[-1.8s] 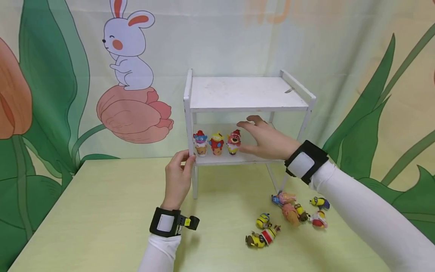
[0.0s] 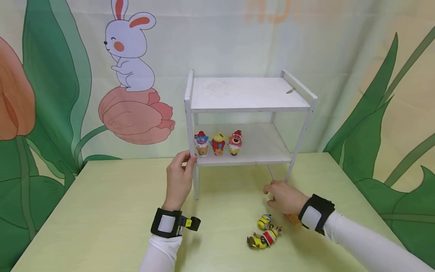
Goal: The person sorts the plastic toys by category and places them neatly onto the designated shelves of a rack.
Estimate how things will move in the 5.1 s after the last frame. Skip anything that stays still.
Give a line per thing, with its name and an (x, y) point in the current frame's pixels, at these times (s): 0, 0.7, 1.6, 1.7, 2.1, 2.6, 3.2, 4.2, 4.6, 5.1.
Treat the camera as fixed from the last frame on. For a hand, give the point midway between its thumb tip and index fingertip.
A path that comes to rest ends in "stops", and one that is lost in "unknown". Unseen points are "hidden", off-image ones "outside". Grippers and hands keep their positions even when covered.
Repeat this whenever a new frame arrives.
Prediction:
blue and pink ice cream cone figure: hidden hidden hidden hidden (273, 196) (275, 185) (268, 161) (253, 144) (252, 143) (253, 140)
right hand: (256, 191) (264, 192) (263, 191) (262, 192) (260, 193) (257, 182) (253, 155) (241, 137) stops

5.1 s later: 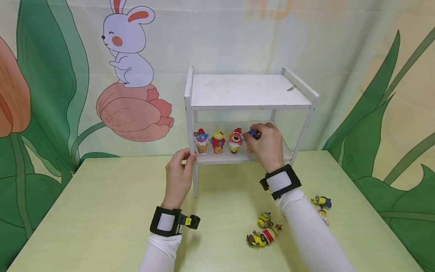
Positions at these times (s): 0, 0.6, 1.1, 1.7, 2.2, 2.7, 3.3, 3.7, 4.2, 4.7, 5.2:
pink ice cream cone figure: (291, 215) (291, 215) (291, 215) (291, 215) (291, 215) (291, 215) (291, 215) (291, 215) (288, 215) (284, 210) (286, 202)
right hand: (239, 133) (239, 132) (240, 129) (248, 133) (266, 154) (279, 164) (274, 182) (274, 194) (272, 202) (268, 201) (266, 193)

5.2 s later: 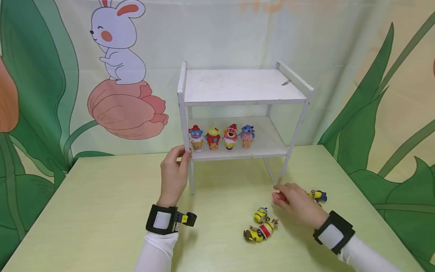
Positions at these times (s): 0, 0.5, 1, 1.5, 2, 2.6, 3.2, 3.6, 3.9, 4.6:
pink ice cream cone figure: (281, 198) (284, 175) (285, 163) (277, 147) (268, 135) (265, 134) stops
right hand: (262, 188) (268, 170) (270, 156) (261, 141) (254, 128) (251, 127) (249, 128) (250, 127) (250, 127) (254, 126)

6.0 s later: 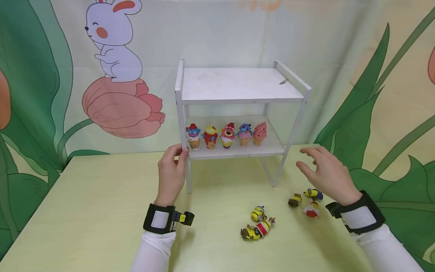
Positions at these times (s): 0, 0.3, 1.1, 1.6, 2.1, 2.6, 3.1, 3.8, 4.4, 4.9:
red, white and yellow ice cream figure: (312, 210) (312, 210) (312, 210) (310, 211) (308, 207) (311, 201) (314, 192) (307, 181) (292, 161) (280, 145)
right hand: (285, 155) (294, 165) (289, 203) (290, 205) (288, 201) (291, 194) (292, 183) (289, 169) (276, 153) (265, 139)

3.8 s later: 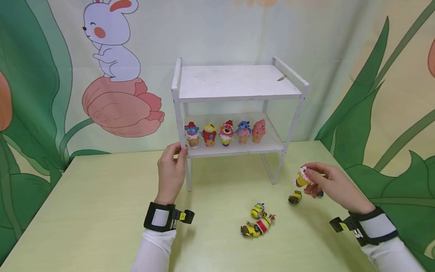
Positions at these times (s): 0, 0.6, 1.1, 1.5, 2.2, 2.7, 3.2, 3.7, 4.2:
red, white and yellow ice cream figure: (304, 178) (289, 158) (277, 141) (274, 137) (271, 133) (269, 132) (269, 132) (269, 131) (271, 135)
right hand: (288, 166) (275, 150) (263, 136) (261, 132) (261, 130) (259, 130) (257, 132) (257, 130) (260, 121)

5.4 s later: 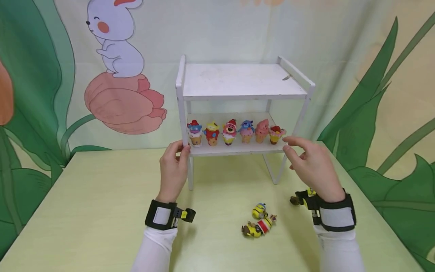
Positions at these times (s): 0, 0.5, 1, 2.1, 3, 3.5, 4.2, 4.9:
small yellow minion with blue trim: (259, 210) (259, 210) (259, 210) (259, 210) (253, 210) (252, 210) (251, 204) (250, 198)
right hand: (270, 143) (251, 158) (242, 170) (241, 206) (243, 206) (243, 205) (240, 200) (235, 192)

